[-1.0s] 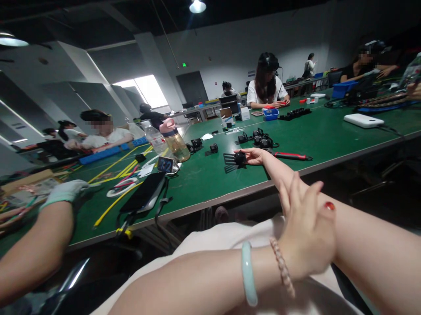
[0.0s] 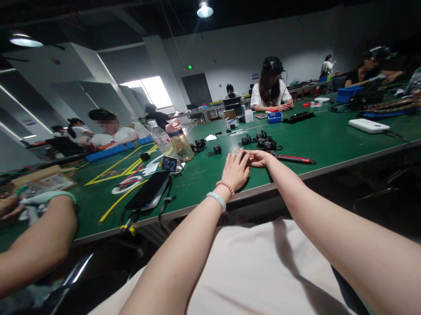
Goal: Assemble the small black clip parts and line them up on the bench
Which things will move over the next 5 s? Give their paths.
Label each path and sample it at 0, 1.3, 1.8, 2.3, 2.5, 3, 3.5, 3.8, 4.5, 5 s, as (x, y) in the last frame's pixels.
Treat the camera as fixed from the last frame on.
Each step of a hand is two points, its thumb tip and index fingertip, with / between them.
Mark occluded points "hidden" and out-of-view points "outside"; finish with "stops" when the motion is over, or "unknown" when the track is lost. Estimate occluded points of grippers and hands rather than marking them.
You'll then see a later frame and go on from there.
black clip part with prongs: (244, 157) (223, 166) stops
left hand: (253, 168)/(251, 155) (227, 172)/(221, 166) (228, 168)/(223, 165) (228, 164)/(225, 164) (228, 164)/(226, 165) (228, 165)/(226, 170) (228, 165)/(227, 170) (229, 166)/(226, 170) (228, 166)/(224, 166) (228, 166)/(223, 165)

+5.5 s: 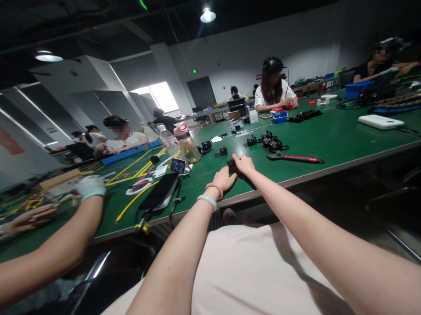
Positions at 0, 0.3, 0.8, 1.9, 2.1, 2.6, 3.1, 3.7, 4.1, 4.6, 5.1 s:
black clip part with prongs: (232, 164) (234, 164) (230, 165) (224, 159) (224, 158) (223, 157) stops
left hand: (237, 174)/(232, 169) (239, 176)/(232, 168) (231, 179)/(227, 170) (219, 176)/(211, 168) (218, 175)/(210, 169) unknown
right hand: (234, 155)/(238, 165) (239, 156)/(240, 160) (229, 178)/(231, 177) (216, 171)/(224, 169) (216, 168)/(224, 167) (216, 165)/(223, 165) (218, 166)/(224, 165) (218, 168)/(221, 165) (223, 163)/(224, 164) (256, 160)/(259, 150) (275, 160)/(288, 152)

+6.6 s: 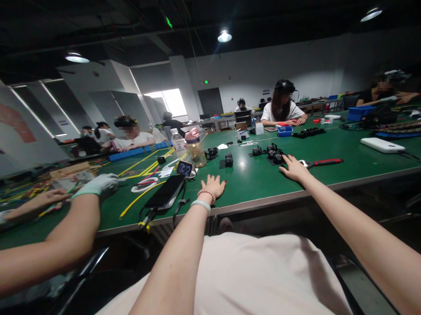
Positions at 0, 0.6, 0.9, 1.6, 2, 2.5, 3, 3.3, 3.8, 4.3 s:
black clip part with prongs: (278, 158) (278, 159) (279, 160) (271, 165) (253, 173) (246, 176) (246, 176) (244, 176) stops
right hand: (281, 168)/(284, 155) (278, 165)/(283, 155) (279, 163)/(282, 159) (274, 169)/(274, 163) (258, 178)/(257, 170) (251, 185)/(248, 176) (250, 183)/(246, 166) (247, 186)/(243, 173) (251, 185)/(243, 174) (249, 182)/(241, 176)

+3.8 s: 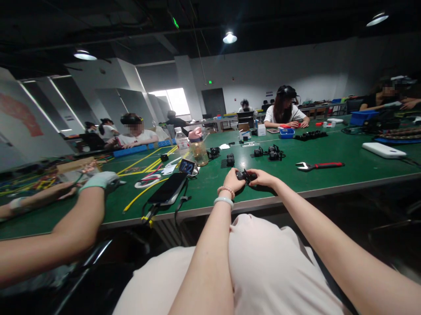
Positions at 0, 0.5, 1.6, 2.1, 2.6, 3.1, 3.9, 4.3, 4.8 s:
left hand: (244, 182)/(240, 173) (243, 182)/(243, 175) (246, 183)/(243, 174) (248, 183)/(243, 175) (249, 181)/(245, 175) (249, 178)/(245, 176) (254, 184)/(247, 171) stops
right hand: (251, 185)/(245, 173) (250, 182)/(243, 176) (248, 171)/(245, 175) (249, 171)/(244, 174) (249, 172)/(244, 174) (251, 173)/(246, 174) (251, 175)/(249, 176) (253, 171)/(250, 173) (251, 178)/(248, 170)

